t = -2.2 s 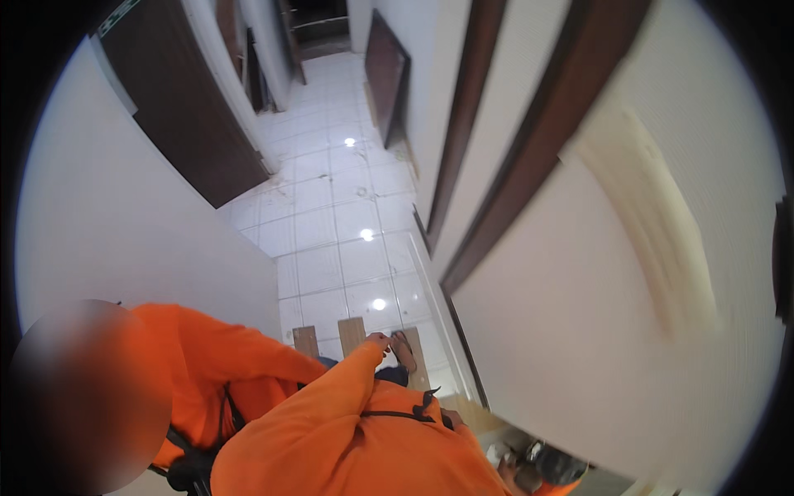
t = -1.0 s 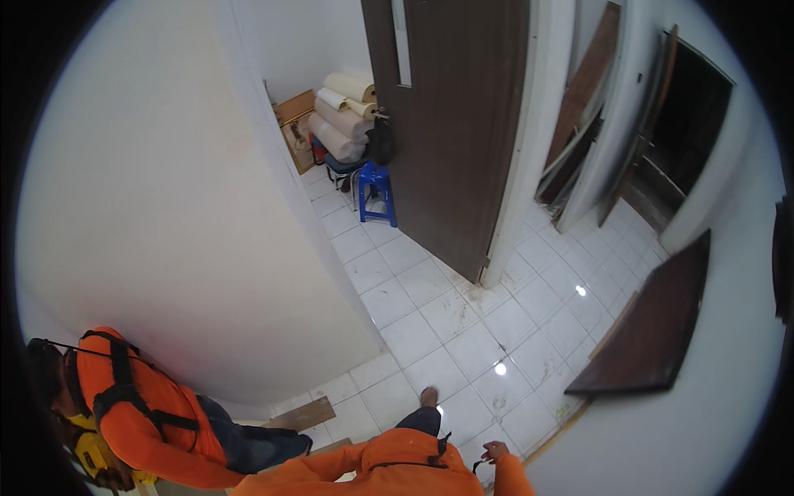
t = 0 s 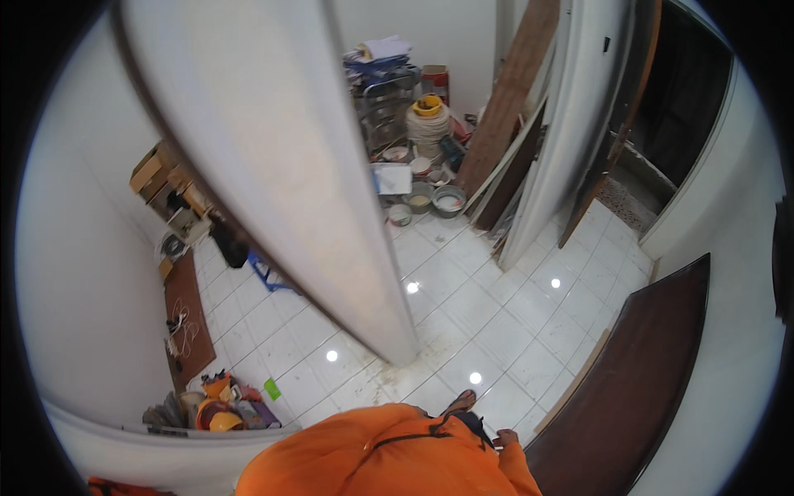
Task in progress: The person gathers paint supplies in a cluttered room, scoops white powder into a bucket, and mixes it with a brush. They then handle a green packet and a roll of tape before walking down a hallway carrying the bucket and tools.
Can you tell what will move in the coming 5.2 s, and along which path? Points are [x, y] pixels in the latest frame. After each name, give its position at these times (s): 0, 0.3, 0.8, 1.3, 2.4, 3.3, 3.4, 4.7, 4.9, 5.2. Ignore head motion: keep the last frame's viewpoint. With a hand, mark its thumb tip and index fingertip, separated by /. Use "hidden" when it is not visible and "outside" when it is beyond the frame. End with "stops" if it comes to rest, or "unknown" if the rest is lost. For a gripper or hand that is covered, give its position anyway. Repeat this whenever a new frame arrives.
left hand: [429, 418]/[427, 410] [462, 389]/[459, 378] [470, 310]/[468, 307] [450, 244]/[449, 255] [393, 193]/[393, 197] [391, 190]/[387, 191] [392, 191]/[388, 192] [374, 186]/[380, 190] [375, 188]/[381, 193] [378, 194]/[384, 201]
right hand: [496, 431]/[497, 431] [530, 377]/[530, 378] [512, 302]/[514, 301] [472, 232]/[476, 238] [440, 184]/[442, 187] [424, 157]/[429, 158] [425, 157]/[429, 158] [429, 162]/[433, 164] stops

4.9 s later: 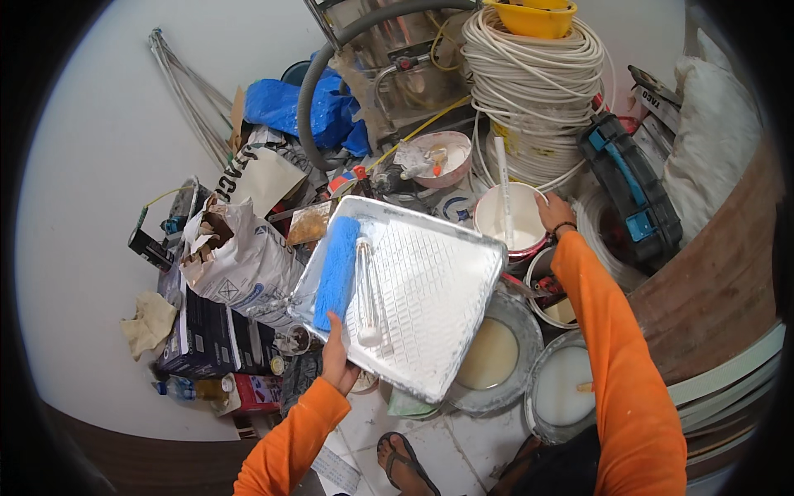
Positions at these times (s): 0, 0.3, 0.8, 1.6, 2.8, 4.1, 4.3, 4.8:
white paint tray with blue roller: [399, 293] [415, 338] [428, 261] [404, 141] [408, 148] stops
red bucket lid: hidden hidden hidden [403, 268] [403, 268] [410, 284] [412, 289] [405, 285]
left hand: [330, 313]/[362, 313] [333, 346]/[362, 351] [281, 241]/[323, 245] [366, 143]/[378, 151] [413, 298]/[415, 284] [387, 299]/[380, 283] [378, 277]/[383, 270] [369, 272]/[388, 281]
right hand: [536, 194]/[545, 198] [536, 195]/[543, 199] [533, 197]/[538, 201] [540, 201]/[543, 209] [545, 193]/[553, 194] [409, 253]/[421, 246] [399, 245]/[415, 244] [395, 227]/[406, 235]

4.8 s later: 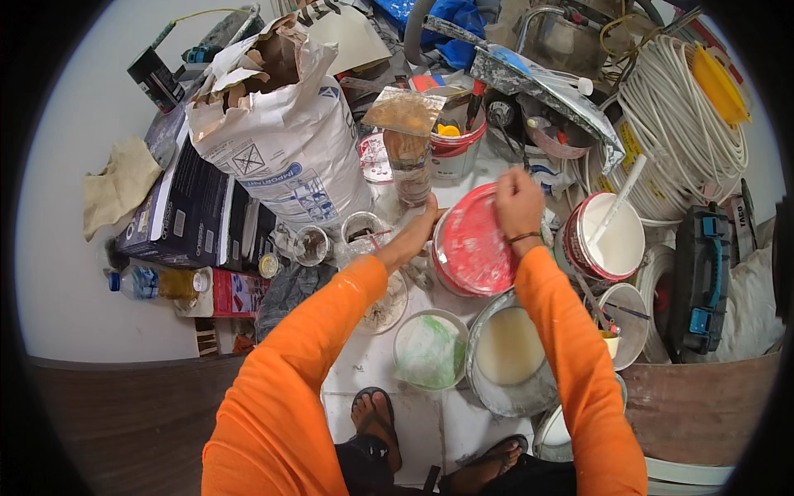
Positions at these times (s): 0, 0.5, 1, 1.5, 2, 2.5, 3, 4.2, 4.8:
red bucket lid: [480, 239] [531, 396] [484, 428] [462, 440] [463, 434] stops
red-rimmed paint bucket with red handle: [464, 252] [481, 240] [481, 242] [481, 258] [493, 276] [500, 281] [496, 268] [479, 259] [482, 256]
orange-handled paintbrush: [582, 420] [582, 420] [582, 420] [582, 420] [582, 420] [580, 415] [578, 403] [610, 409] [588, 409]
left hand: [441, 203]/[449, 219] [459, 226]/[452, 212] [459, 224]/[443, 209] [440, 246]/[441, 214] [451, 265]/[456, 230] [459, 276]/[466, 244] [458, 243]/[453, 209] [439, 223]/[437, 183] [440, 216]/[442, 172]
right hand: [507, 173]/[512, 187] [563, 384]/[577, 379] [441, 491]/[450, 469] [450, 474]/[448, 460] [491, 470]/[496, 459] [573, 424]/[575, 414] [573, 412]/[579, 406] [608, 409]/[607, 404] [582, 415]/[584, 417]

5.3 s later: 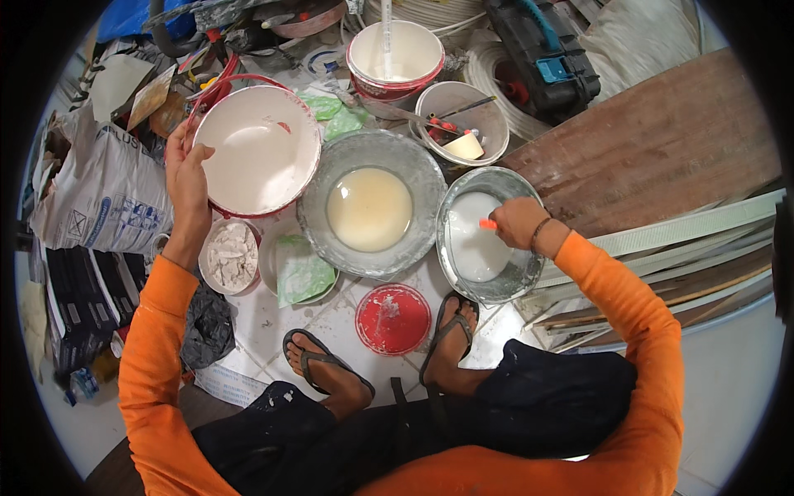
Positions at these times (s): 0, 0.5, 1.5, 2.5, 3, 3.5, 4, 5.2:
red-rimmed paint bucket with red handle: [257, 150] [257, 150] [239, 154] [254, 158] [252, 158] [243, 160] [242, 159] [244, 171]
orange-handled paintbrush: [496, 226] [491, 245] [502, 216] [493, 213] [505, 221] [514, 213] [499, 259] [520, 248]
left hand: [203, 147]/[193, 117] [205, 146]/[195, 117] [189, 147]/[189, 108] [202, 135]/[218, 89] [201, 135]/[217, 89] [194, 139]/[211, 95] [194, 140]/[209, 96] [192, 162]/[201, 115]
right hand: [506, 231]/[506, 227] [491, 260]/[492, 259] [496, 222]/[498, 223] [501, 222]/[504, 218] [495, 230]/[496, 230] [519, 219]/[521, 216] [502, 269]/[502, 265] [516, 244]/[515, 241]

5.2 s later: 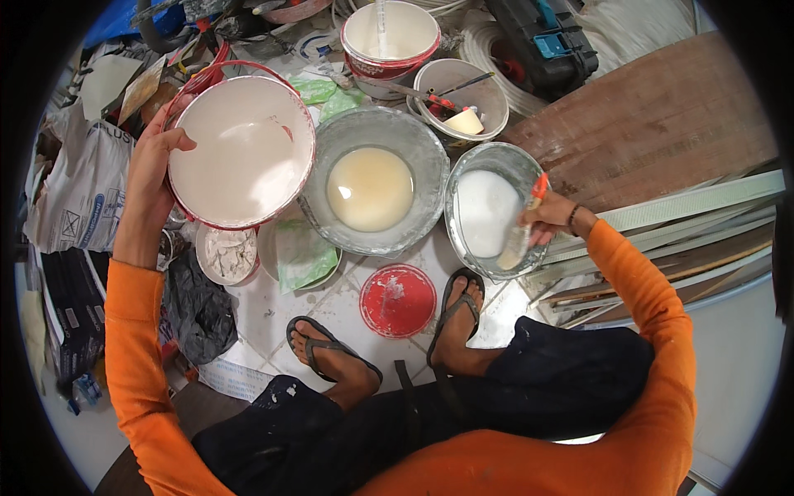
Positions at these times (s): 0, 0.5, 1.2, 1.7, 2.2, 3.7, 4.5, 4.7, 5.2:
red-rimmed paint bucket with red handle: [241, 153] [242, 155] [239, 157] [170, 165] hidden outside outside outside outside
orange-handled paintbrush: [525, 223] [525, 216] [540, 203] [546, 236] [549, 270] [622, 184] [579, 302] [553, 318] [559, 410]
left hand: [186, 145]/[195, 99] [186, 151]/[196, 102] [184, 155]/[188, 106] [104, 179]/[102, 139] unknown
right hand: [521, 220]/[519, 216] [523, 222]/[526, 223] [537, 207]/[532, 204] [544, 242]/[541, 236] [558, 275]/[550, 269] [615, 232]/[603, 237] [602, 272]/[602, 268] [538, 352]/[538, 353] [580, 423]/[580, 397]

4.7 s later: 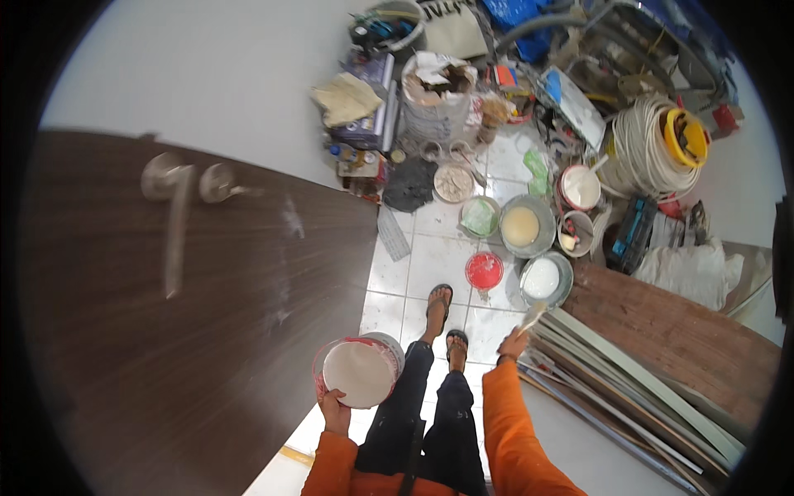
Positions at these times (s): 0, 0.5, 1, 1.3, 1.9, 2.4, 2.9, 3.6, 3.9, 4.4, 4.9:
red-rimmed paint bucket with red handle: [361, 371] [357, 443] [392, 495] [374, 487] [342, 420] [376, 391] [410, 361] [403, 311] [457, 310] [521, 341] [524, 327]
orange-handled paintbrush: [530, 321] [507, 343] [447, 372] [381, 423] [390, 434] [469, 409] [475, 332] [466, 296] [524, 323] [559, 331] [542, 320]
left hand: [344, 394]/[329, 370] [362, 456]/[358, 448] [382, 485]/[378, 481] [369, 481]/[363, 478] [339, 438]/[320, 431] [367, 417]/[340, 400] [376, 379]/[358, 331] [366, 301]/[364, 256] [419, 294]/[436, 254] [499, 317]/[529, 293] [500, 314]/[522, 300]
right hand: [515, 325]/[513, 330] [507, 359]/[514, 352] [449, 382]/[445, 368] [377, 421]/[376, 419] [385, 442]/[390, 433] [455, 419]/[459, 408] [460, 335]/[466, 328] [438, 306]/[454, 288] [492, 329]/[508, 309] [542, 348]/[553, 326] [535, 331]/[546, 320]

